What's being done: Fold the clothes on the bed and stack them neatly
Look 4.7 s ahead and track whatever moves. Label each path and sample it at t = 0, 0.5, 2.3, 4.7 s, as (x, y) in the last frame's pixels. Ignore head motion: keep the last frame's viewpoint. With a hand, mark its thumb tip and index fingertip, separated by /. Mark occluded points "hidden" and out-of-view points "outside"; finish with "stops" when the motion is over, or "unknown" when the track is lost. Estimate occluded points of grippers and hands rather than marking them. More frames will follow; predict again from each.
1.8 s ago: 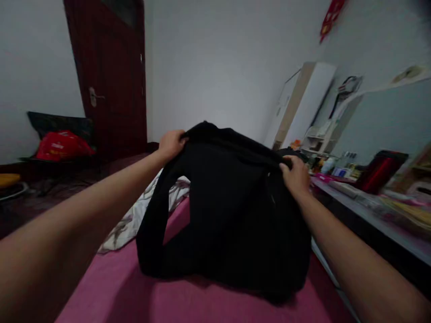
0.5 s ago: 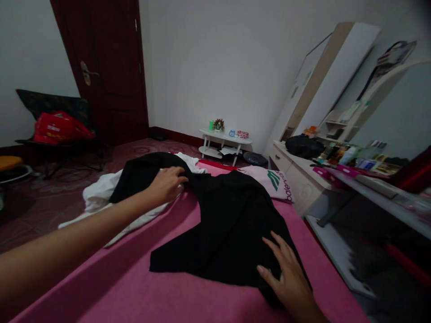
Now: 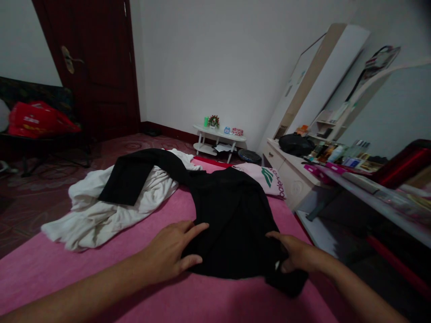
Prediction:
black long-sleeved garment: (230, 226) (223, 225) (213, 263) (221, 243)
left hand: (199, 258)/(206, 225) (182, 237)/(205, 233) (146, 271)/(165, 281) (226, 205)/(219, 190)
right hand: (287, 269)/(268, 239) (286, 191)/(282, 181) outside/(281, 307) (260, 195)/(265, 183)

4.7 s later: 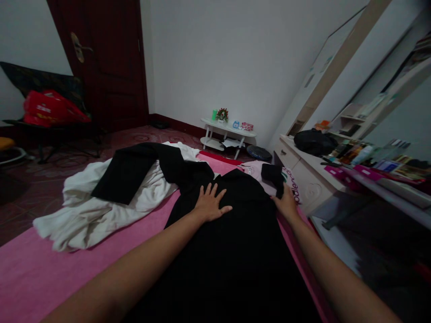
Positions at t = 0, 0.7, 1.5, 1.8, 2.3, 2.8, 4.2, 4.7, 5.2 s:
black long-sleeved garment: (226, 247) (216, 276) (207, 277) (211, 273) (218, 257) (215, 250) (216, 251) (221, 243) (217, 257)
left hand: (232, 207)/(226, 190) (169, 251)/(174, 222) (137, 258)/(146, 253) (206, 225)/(209, 207) (216, 223)/(217, 205) (217, 222)/(217, 204) (217, 185)/(213, 176) (218, 184)/(213, 175) (218, 191)/(213, 180)
right hand: (272, 197)/(279, 184) (296, 322)/(282, 280) outside/(287, 319) (269, 224)/(262, 218) (255, 196)/(255, 194) (243, 184)/(248, 180) (236, 195)/(235, 190) (256, 179)/(256, 178) (243, 196)/(247, 187)

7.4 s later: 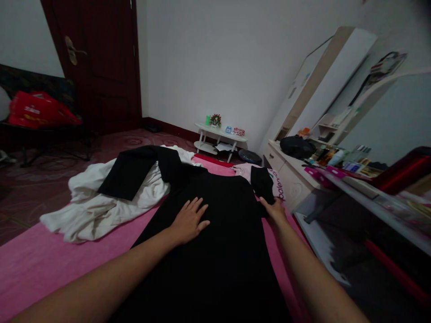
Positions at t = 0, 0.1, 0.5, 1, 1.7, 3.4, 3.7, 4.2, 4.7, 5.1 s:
black long-sleeved garment: (215, 247) (215, 245) (215, 245) (214, 247) (213, 241) (195, 240) (199, 244) (202, 247) (227, 239) (227, 232)
left hand: (209, 221)/(209, 205) (210, 222)/(210, 207) (214, 229)/(212, 208) (212, 227)/(212, 209) (213, 233)/(211, 209) (196, 261)/(189, 267) (133, 249)/(139, 227) (138, 277)/(134, 271) (217, 310)/(213, 295) (216, 221)/(215, 201)
right hand: (259, 197)/(267, 196) (260, 199)/(265, 199) (274, 202)/(268, 196) (269, 245)/(252, 237) (231, 210)/(225, 198) unknown

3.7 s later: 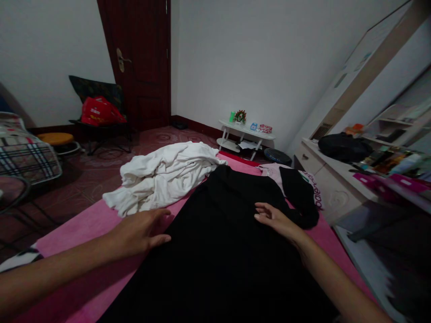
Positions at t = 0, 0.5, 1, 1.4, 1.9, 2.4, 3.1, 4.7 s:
black long-sleeved garment: (226, 242) (232, 246) (256, 242) (253, 235) (247, 227) (244, 250) (255, 253) (248, 238)
left hand: (168, 235)/(172, 216) (174, 261)/(170, 255) (248, 314)/(243, 298) (243, 222)/(242, 201) (247, 229)/(243, 207) unknown
right hand: (255, 216)/(254, 206) (260, 173)/(259, 169) (292, 190)/(293, 190) (258, 189)/(253, 183) (252, 179)/(251, 178) (237, 185)/(238, 179) (324, 221)/(324, 215) unknown

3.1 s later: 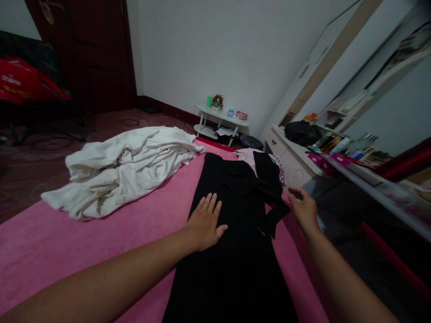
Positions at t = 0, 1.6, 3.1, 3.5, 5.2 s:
black long-sleeved garment: (232, 229) (226, 217) (228, 216) (230, 217) (218, 219)
left hand: (228, 226)/(222, 202) (217, 160)/(210, 147) (222, 188)/(223, 178) (211, 171)/(211, 168) (147, 140)/(142, 132)

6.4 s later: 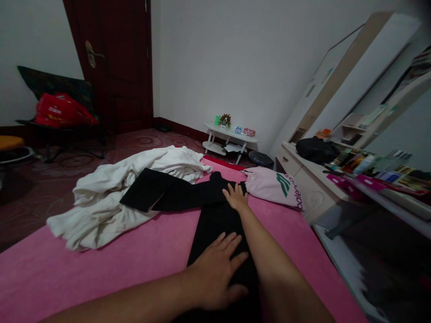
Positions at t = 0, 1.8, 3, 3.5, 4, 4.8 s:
black long-sleeved garment: (221, 233) (222, 257) (220, 274) (227, 287) (231, 220) (225, 224)
left hand: (248, 297)/(251, 254) outside (174, 311)/(205, 297) (208, 282)/(212, 285) (237, 212)/(235, 198) (231, 203)/(230, 192)
right hand: (224, 189)/(230, 184) (245, 208)/(240, 201) (261, 322)/(232, 299) unknown

